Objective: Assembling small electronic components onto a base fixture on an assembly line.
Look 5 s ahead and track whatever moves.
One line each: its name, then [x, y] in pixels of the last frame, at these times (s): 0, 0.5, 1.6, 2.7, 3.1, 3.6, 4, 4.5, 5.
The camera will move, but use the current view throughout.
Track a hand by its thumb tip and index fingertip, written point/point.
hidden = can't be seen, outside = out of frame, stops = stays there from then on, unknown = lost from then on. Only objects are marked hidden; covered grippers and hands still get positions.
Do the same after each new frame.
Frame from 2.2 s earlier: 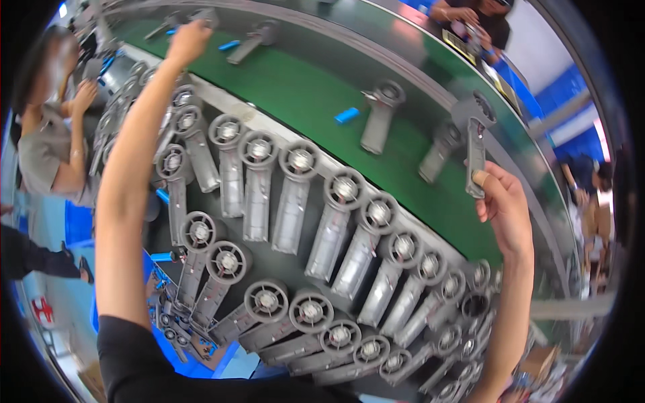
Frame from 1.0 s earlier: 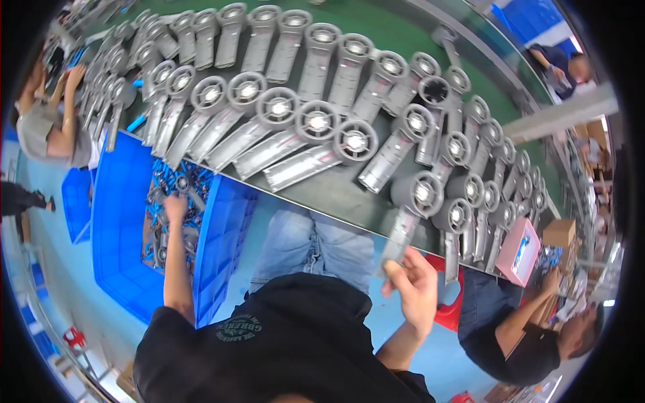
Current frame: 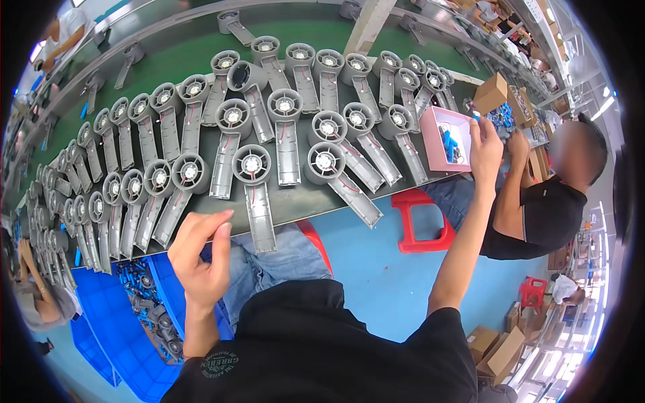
gray fan housing: [256, 193] [256, 193] [256, 193] [256, 193] [251, 196] [250, 197] [248, 198] [210, 64] [216, 32]
blue battery with circuit board: [477, 117] [293, 206] [248, 200] [245, 197] [245, 205] [245, 204] [243, 204] [202, 115] [152, 59]
left hand: [223, 226]/[229, 214] [268, 200]/[276, 167] [247, 204]/[244, 184] [241, 204]/[239, 182] [239, 210]/[238, 186] [234, 213]/[240, 187] [237, 209]/[243, 185] [203, 75]/[213, 64] [140, 44]/[139, 45]
right hand: [473, 123]/[475, 123] [315, 209]/[297, 205] [260, 194]/[259, 187] [258, 194]/[260, 186] [255, 193]/[255, 188] [255, 194]/[254, 187] [263, 198]/[266, 192] [256, 92]/[272, 106] [230, 39]/[247, 42]

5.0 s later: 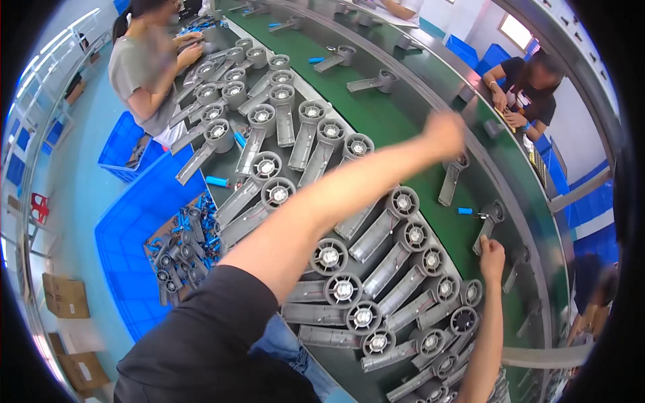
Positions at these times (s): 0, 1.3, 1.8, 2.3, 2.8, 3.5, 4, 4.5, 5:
gray fan housing: [488, 226] [467, 211] [467, 211] [467, 211] [467, 211] [467, 211] hidden hidden hidden
gray fan housing: [373, 83] [376, 375] [382, 377] outside stops
blue battery with circuit board: hidden outside outside outside [369, 388] [370, 385] stops
left hand: [452, 139]/[448, 135] [335, 390]/[360, 388] [344, 396]/[361, 383] outside [354, 381]/[366, 384] [379, 375]/[382, 370] [366, 373]/[382, 368] [363, 372]/[384, 369] [361, 374]/[380, 372]
right hand: [483, 237]/[484, 250] outside outside outside/[395, 401] [376, 394]/[384, 387] [377, 374]/[386, 375] [375, 374]/[384, 375] stops

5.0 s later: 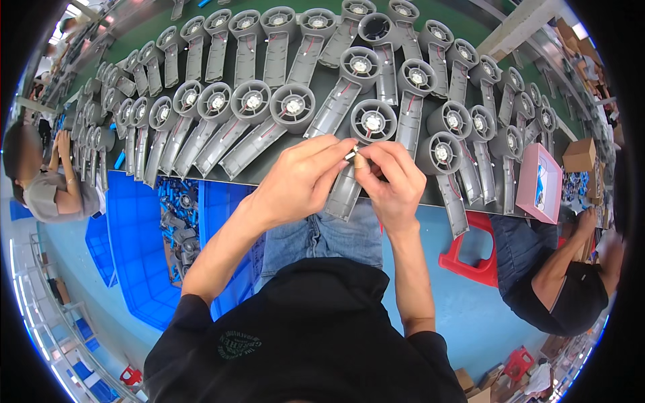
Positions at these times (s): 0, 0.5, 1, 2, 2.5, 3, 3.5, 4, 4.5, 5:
gray fan housing: [359, 157] [358, 157] [358, 158] outside outside stops
gray fan housing: hidden hidden hidden [154, 12] [158, 7] [243, 43] [361, 141] [358, 150] stops
blue battery with circuit board: [351, 155] [354, 154] [353, 153] outside outside stops
blue battery with circuit board: hidden hidden hidden hidden hidden [541, 181] [566, 182] [480, 178] [316, 139] [322, 153]
left hand: [339, 165]/[352, 143] [333, 167]/[354, 144] [332, 164]/[354, 142] outside [158, 19]/[154, 22] [208, 130]/[220, 73] [352, 199]/[349, 153] [385, 162]/[401, 153] [319, 153]/[330, 135] [350, 174]/[361, 157]
right hand: [359, 156]/[366, 150] [361, 155]/[367, 152] [360, 154]/[365, 149] outside outside [554, 169]/[552, 178] [569, 179]/[563, 183] [490, 181]/[486, 170] [379, 186]/[384, 179] [377, 174]/[382, 164]

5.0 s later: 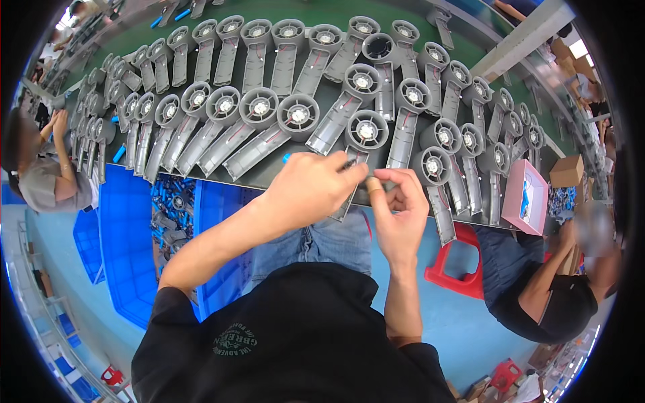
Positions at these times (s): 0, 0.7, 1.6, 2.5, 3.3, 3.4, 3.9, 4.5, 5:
blue battery with circuit board: [321, 161] [338, 159] [339, 170] [339, 169] [335, 171] [336, 170] [340, 168] [339, 170] [343, 146]
left hand: [346, 182]/[358, 167] [330, 164]/[340, 141] [332, 175]/[345, 156] [326, 178]/[341, 158] [322, 178]/[339, 160] [321, 176]/[339, 158] [327, 175]/[343, 156] [324, 176]/[344, 160] [329, 135]/[343, 125]
right hand: [371, 184]/[376, 174] [354, 162]/[357, 155] [355, 171]/[348, 167] [352, 170]/[355, 162] [347, 172]/[352, 169] [346, 172]/[352, 168] [348, 171]/[354, 167] [349, 170]/[354, 167] [361, 203]/[362, 206]

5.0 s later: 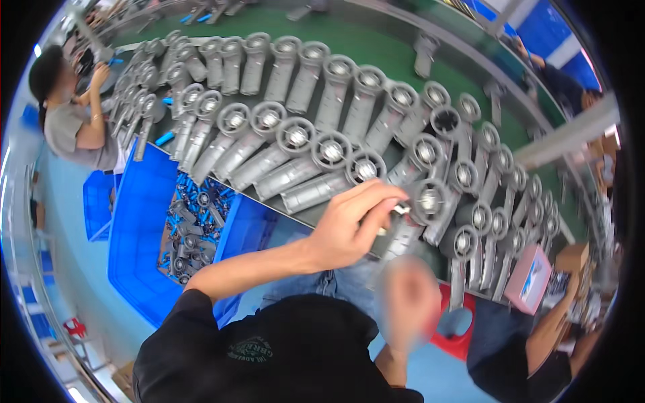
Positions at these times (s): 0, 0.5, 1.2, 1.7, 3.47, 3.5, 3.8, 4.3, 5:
gray fan housing: [414, 222] [351, 22] [245, 5] stops
gray fan housing: hidden [225, 1] [223, 5] outside [400, 222] stops
blue battery with circuit board: [397, 212] [308, 20] [228, 10] stops
blue battery with circuit board: hidden hidden hidden hidden [342, 203] [344, 203] [375, 216] [384, 211] [385, 221]
left hand: [388, 199]/[402, 194] [345, 12]/[347, 15] [227, 14]/[223, 14] [206, 20]/[214, 8] [375, 237]/[397, 228] [376, 238]/[399, 230] [396, 221]/[399, 215] [379, 219]/[394, 191] [375, 226]/[391, 210]
right hand: [394, 261]/[393, 264] [365, 41]/[374, 53] [404, 57]/[410, 65] [560, 255]/[555, 262] [415, 245]/[416, 235] [414, 244]/[416, 234] [395, 229]/[407, 219] [398, 217]/[404, 212] [394, 221]/[402, 218]

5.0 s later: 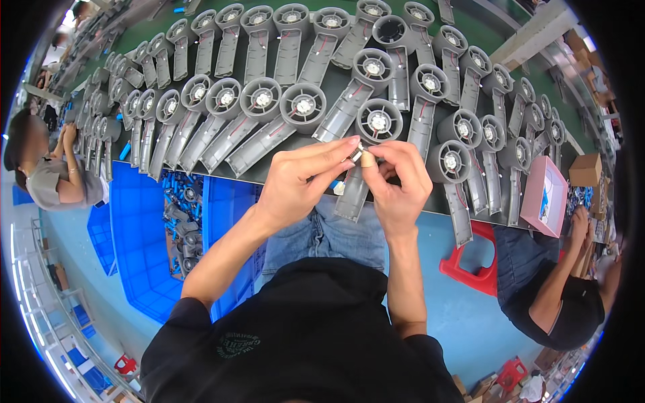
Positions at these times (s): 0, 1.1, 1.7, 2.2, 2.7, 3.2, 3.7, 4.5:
gray fan housing: [366, 157] [367, 128] outside outside stops
gray fan housing: hidden [147, 7] [147, 7] [146, 16] [109, 39] [190, 87] [357, 153] [369, 160]
blue battery with circuit board: [354, 157] [331, 104] outside stops
blue battery with circuit board: hidden hidden hidden hidden hidden [539, 194] [555, 195] [306, 151]
left hand: [343, 165]/[355, 143] [338, 113]/[344, 77] outside [147, 35]/[143, 27] [113, 41]/[112, 34] [126, 138]/[118, 137] [348, 226]/[336, 206] [311, 161]/[321, 138]
right hand: [365, 155]/[372, 149] [386, 177]/[387, 176] outside outside [548, 101]/[553, 107] [544, 192]/[545, 205] [570, 196]/[560, 195] [386, 190]/[384, 179]

